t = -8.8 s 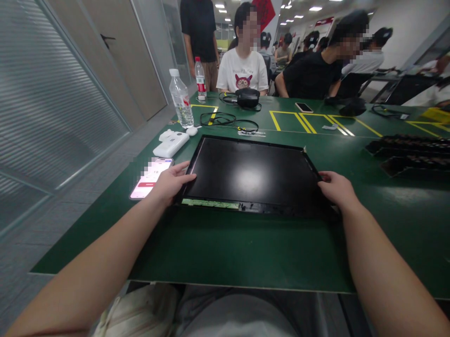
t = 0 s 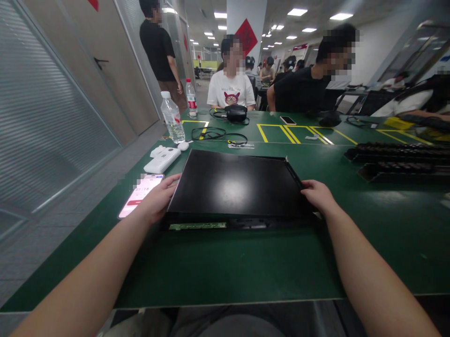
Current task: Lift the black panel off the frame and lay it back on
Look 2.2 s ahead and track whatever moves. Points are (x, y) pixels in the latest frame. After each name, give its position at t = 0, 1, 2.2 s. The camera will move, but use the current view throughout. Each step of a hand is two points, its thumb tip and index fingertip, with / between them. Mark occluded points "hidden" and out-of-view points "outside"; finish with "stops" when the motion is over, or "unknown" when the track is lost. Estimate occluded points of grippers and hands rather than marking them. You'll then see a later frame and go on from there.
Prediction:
thin black panel: (238, 183) (237, 179) (240, 173)
left hand: (192, 186)/(187, 175) (192, 186)/(191, 169) (191, 186)/(187, 160)
right hand: (302, 192)/(297, 186) (300, 191)/(296, 185) (300, 180)/(298, 180)

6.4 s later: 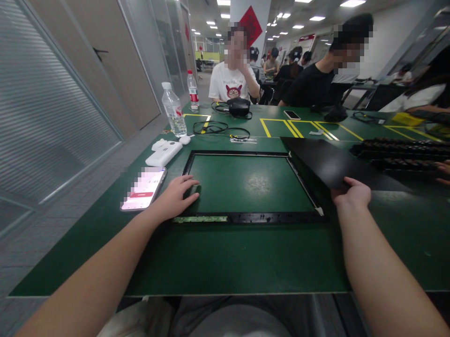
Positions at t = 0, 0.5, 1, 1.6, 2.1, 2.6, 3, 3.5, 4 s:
thin black panel: (337, 164) (312, 148) (259, 164) (233, 167) (231, 166) (234, 167) (236, 169) (237, 171) (239, 172)
left hand: (199, 194)/(199, 185) (184, 169)/(192, 171) (159, 159)/(179, 157) (150, 167)/(163, 151) (162, 171)/(169, 156) (166, 175)/(171, 158) (170, 177)/(172, 161) (173, 178)/(175, 164) (175, 179)/(177, 166)
right hand: (342, 179)/(350, 175) (341, 169)/(348, 164) (332, 173)/(333, 164) (307, 178)/(299, 172) (308, 175)/(304, 167) (306, 175)/(305, 169) (307, 174)/(305, 171) stops

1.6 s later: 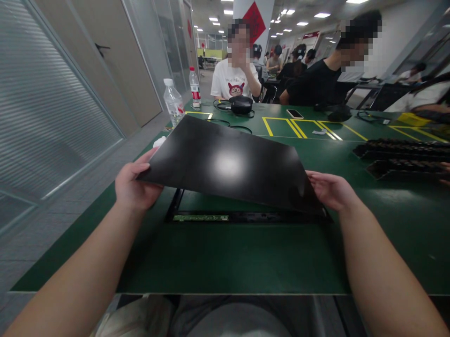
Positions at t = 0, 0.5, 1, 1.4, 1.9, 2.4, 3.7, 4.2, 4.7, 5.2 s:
thin black panel: (234, 166) (232, 164) (235, 165) (237, 167) (238, 170) (240, 171) (243, 175) stops
left hand: (149, 164)/(163, 149) (162, 168)/(169, 153) (165, 172)/(171, 156) (170, 174)/(172, 158) (173, 176)/(175, 162) (175, 177)/(177, 164) (192, 181)/(191, 168) stops
right hand: (309, 178)/(302, 172) (311, 175)/(307, 167) (308, 174)/(307, 168) (309, 174)/(308, 170) (311, 173)/(309, 172) (309, 173)/(307, 173) (304, 178)/(303, 180) stops

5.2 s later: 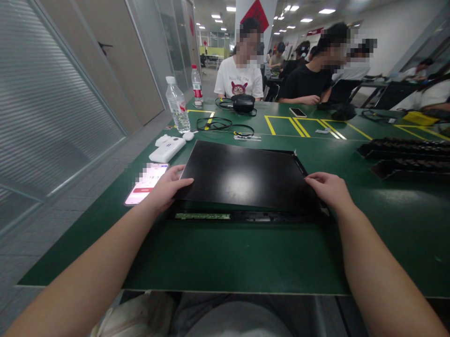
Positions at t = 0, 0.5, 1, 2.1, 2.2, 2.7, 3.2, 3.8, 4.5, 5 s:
right hand: (306, 179)/(305, 182) (306, 179)/(304, 181) (306, 179)/(305, 182) (306, 181)/(302, 182) (306, 181)/(302, 182) (307, 180)/(303, 182) (313, 177)/(309, 178) (308, 184)/(305, 184) (313, 190)/(305, 183) (312, 189)/(305, 182)

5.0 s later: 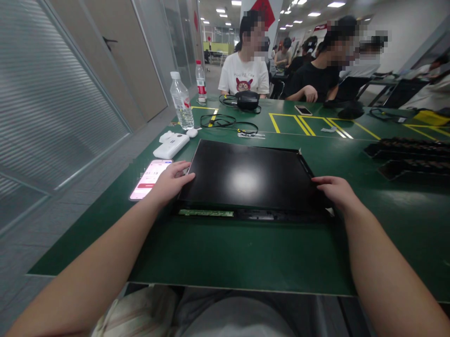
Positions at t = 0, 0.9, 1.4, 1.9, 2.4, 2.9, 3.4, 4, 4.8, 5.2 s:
left hand: (196, 174)/(195, 168) (198, 181)/(196, 174) (198, 180)/(195, 173) (198, 181)/(194, 174) (204, 193)/(200, 173) (200, 206)/(203, 185) (196, 206)/(203, 188) (196, 205)/(200, 191) (200, 194)/(200, 183) (192, 182)/(197, 178)
right hand: (316, 188)/(310, 181) (314, 188)/(309, 181) (316, 189)/(308, 181) (316, 189)/(308, 181) (316, 188)/(309, 181) (316, 188)/(309, 182) (318, 191)/(308, 183) (318, 191)/(308, 182) (302, 193)/(308, 183) (305, 214)/(304, 179)

